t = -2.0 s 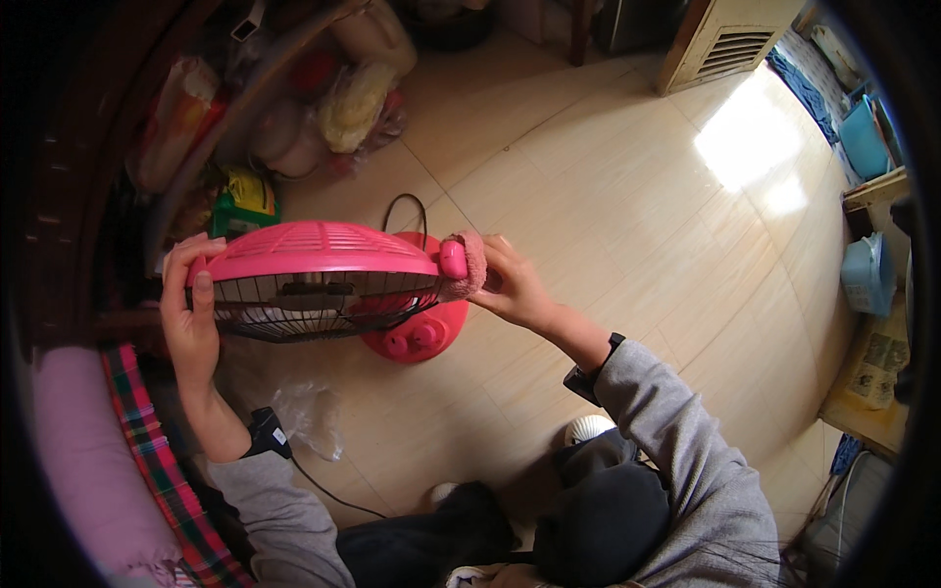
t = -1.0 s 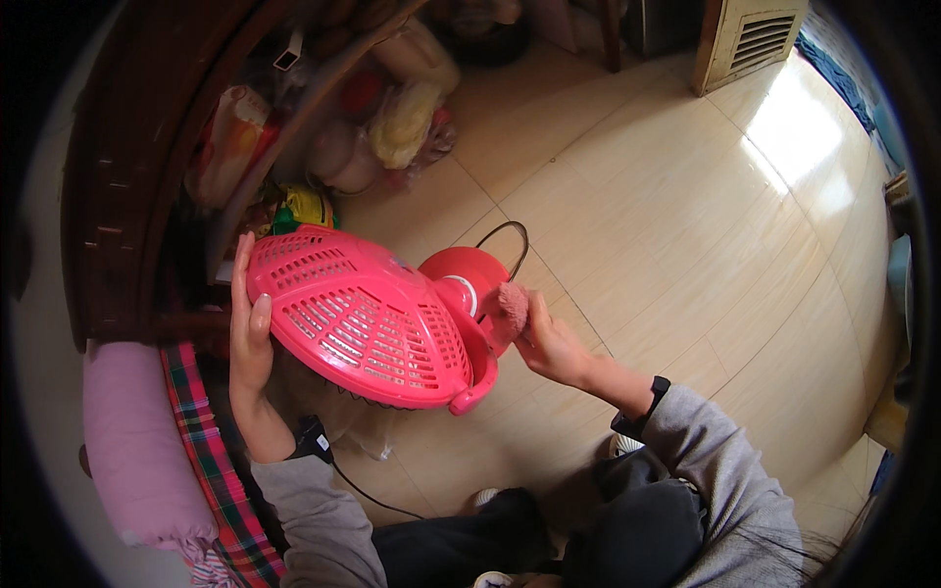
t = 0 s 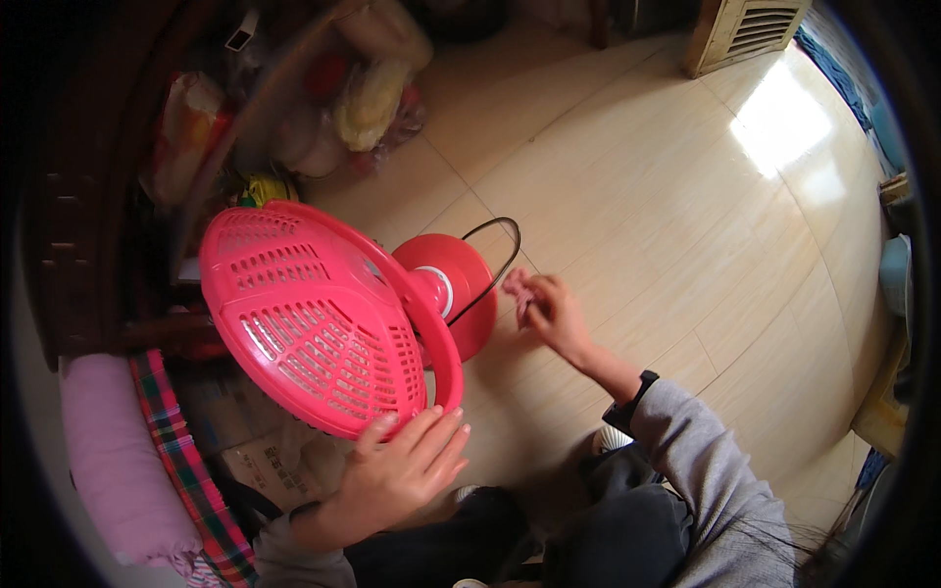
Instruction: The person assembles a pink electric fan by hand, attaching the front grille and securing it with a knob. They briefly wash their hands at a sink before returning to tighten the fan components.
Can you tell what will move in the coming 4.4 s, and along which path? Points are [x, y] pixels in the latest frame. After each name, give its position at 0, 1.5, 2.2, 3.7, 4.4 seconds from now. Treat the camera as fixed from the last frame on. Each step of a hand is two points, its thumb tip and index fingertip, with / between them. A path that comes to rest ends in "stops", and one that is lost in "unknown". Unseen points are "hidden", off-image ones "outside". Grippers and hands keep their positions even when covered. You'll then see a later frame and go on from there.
pink electric fan heater: [331, 318] [307, 314] stops
small pink cloth: [519, 293] [399, 281] [372, 226] [451, 264] [467, 296]
left hand: [447, 470]/[454, 439] [394, 422]/[377, 401] [390, 424]/[374, 399] [395, 427]/[387, 408] [399, 425]/[395, 409]
right hand: [532, 306]/[523, 285] [416, 308]/[399, 281] [403, 252]/[386, 233] [465, 291]/[460, 277] [481, 313]/[469, 289]

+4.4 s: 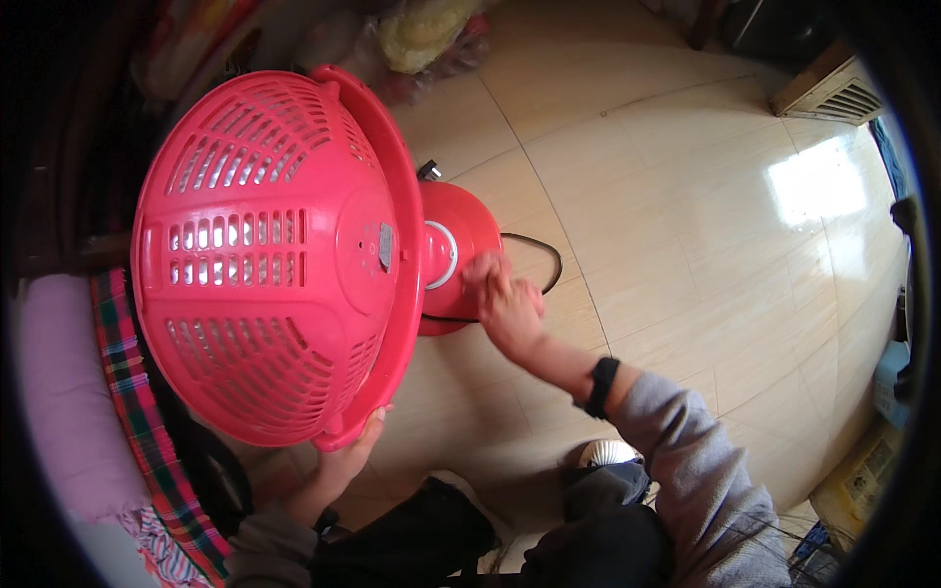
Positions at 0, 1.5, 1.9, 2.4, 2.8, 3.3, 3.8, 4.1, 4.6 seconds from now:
small pink cloth: [484, 272] [468, 214] [474, 301] [480, 290] [475, 250] [450, 298] [477, 293] [437, 303] [475, 285]
right hand: [495, 295]/[488, 265] [478, 246]/[466, 223] [484, 327]/[477, 312] [484, 308]/[471, 288] [476, 279]/[470, 267] [444, 341]/[427, 324] [479, 329]/[464, 319] [436, 343]/[415, 336] [481, 306]/[465, 294]

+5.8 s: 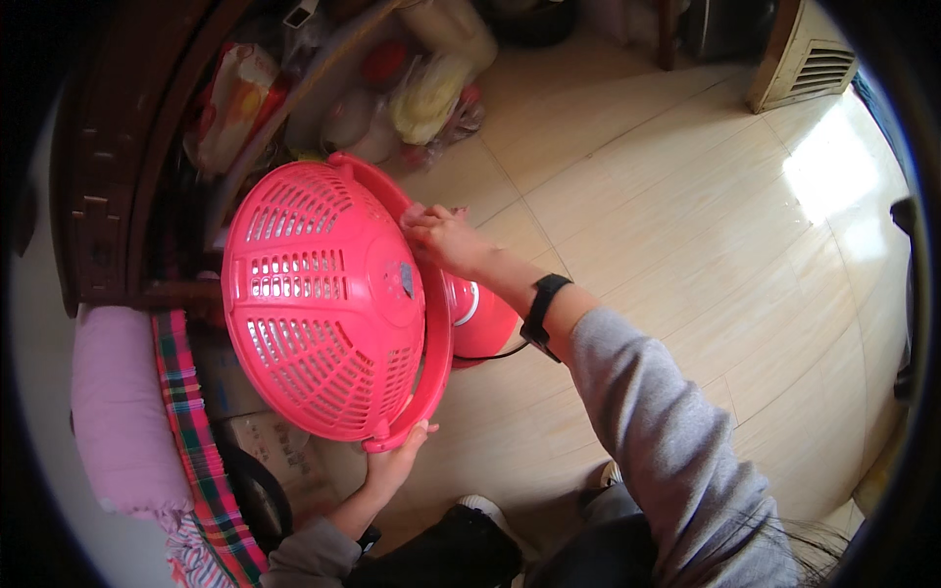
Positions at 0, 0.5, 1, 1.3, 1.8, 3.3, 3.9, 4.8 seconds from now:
pink electric fan heater: [347, 298] [354, 297] [419, 254] [443, 201] [469, 185] [378, 222] [385, 228] [408, 232]
small pink cloth: [413, 220] [457, 377] [551, 309] [577, 280] [626, 320] [473, 323] [463, 314] [476, 320]
left hand: [422, 423]/[412, 400] [434, 425]/[423, 403] [436, 411]/[441, 389] [398, 330]/[373, 300] [399, 270]/[398, 238] [395, 339]/[391, 323] [395, 339]/[397, 325] [405, 343]/[398, 324]
right hand: [427, 256]/[419, 249] [460, 396]/[438, 373] [518, 352]/[520, 313] [576, 273]/[565, 262] [629, 296]/[627, 280] [463, 360]/[451, 337] [456, 354]/[453, 336] [477, 353]/[462, 332]

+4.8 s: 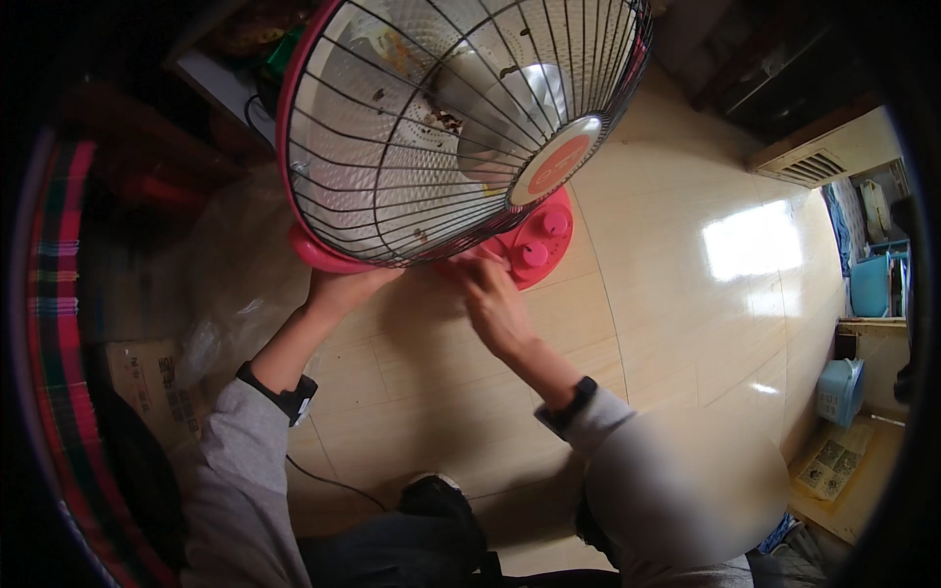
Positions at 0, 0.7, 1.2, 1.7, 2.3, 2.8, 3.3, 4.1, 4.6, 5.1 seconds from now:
pink electric fan heater: [459, 129] [446, 137] [460, 135] [445, 139] [451, 123] [441, 124] [439, 130] [439, 124] [428, 127] [429, 114]
small pink cloth: [479, 259] [489, 248] [513, 285] [502, 260] [528, 286] [548, 258] [539, 260] [552, 240] [536, 240] [561, 240]
left hand: [400, 263]/[393, 237] [399, 263]/[394, 237] [404, 267]/[393, 238] [397, 265]/[391, 240] [387, 249]/[385, 226] [379, 250]/[380, 228] [399, 260]/[394, 236] [399, 261]/[392, 233] [360, 251]/[368, 238] [364, 247]/[367, 231]
right hand: [470, 297]/[457, 269] [490, 279]/[482, 244] [501, 305]/[505, 279] [497, 305]/[493, 266] [544, 306]/[527, 278] [533, 287]/[547, 249] [527, 277]/[538, 247] [552, 254]/[550, 237] [526, 269]/[517, 244] [554, 242]/[558, 227]

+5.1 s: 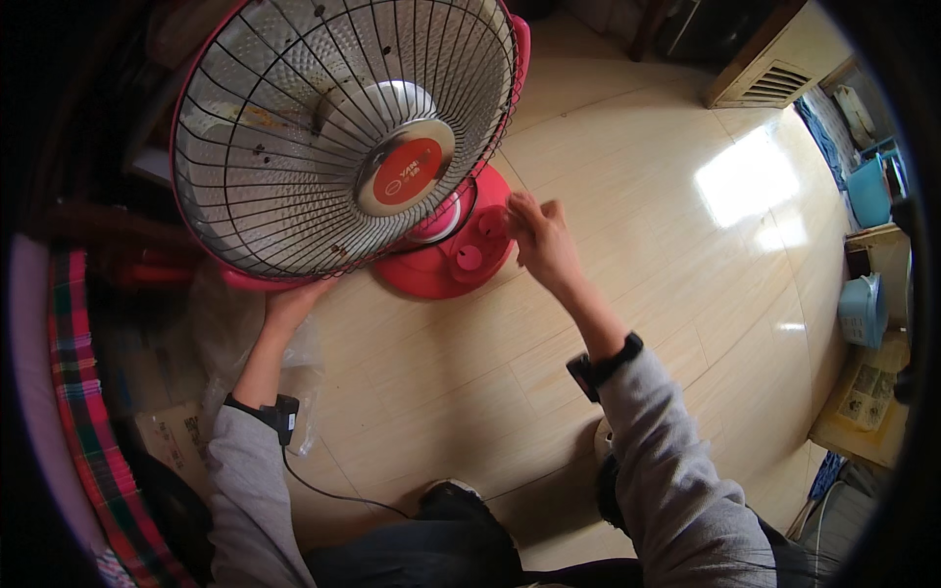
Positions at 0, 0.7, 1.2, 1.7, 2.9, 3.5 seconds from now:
pink electric fan heater: [353, 141] [362, 144] [358, 144] [352, 142] [397, 136] [397, 136]
small pink cloth: [513, 223] [470, 239] [445, 262] [464, 240] [467, 356] [358, 410]
clear plastic bag: [243, 341] [243, 341] [243, 341] [243, 341] [243, 341] [249, 370]
left hand: [330, 274]/[333, 258] [307, 264]/[301, 240] [305, 261]/[294, 243] [297, 262]/[293, 243] [236, 336]/[222, 296] [219, 397]/[224, 390]
right hand: [506, 227]/[507, 211] [470, 253]/[457, 246] [446, 276]/[436, 266] [472, 253]/[470, 245] [445, 346]/[460, 348] [327, 397]/[357, 413]

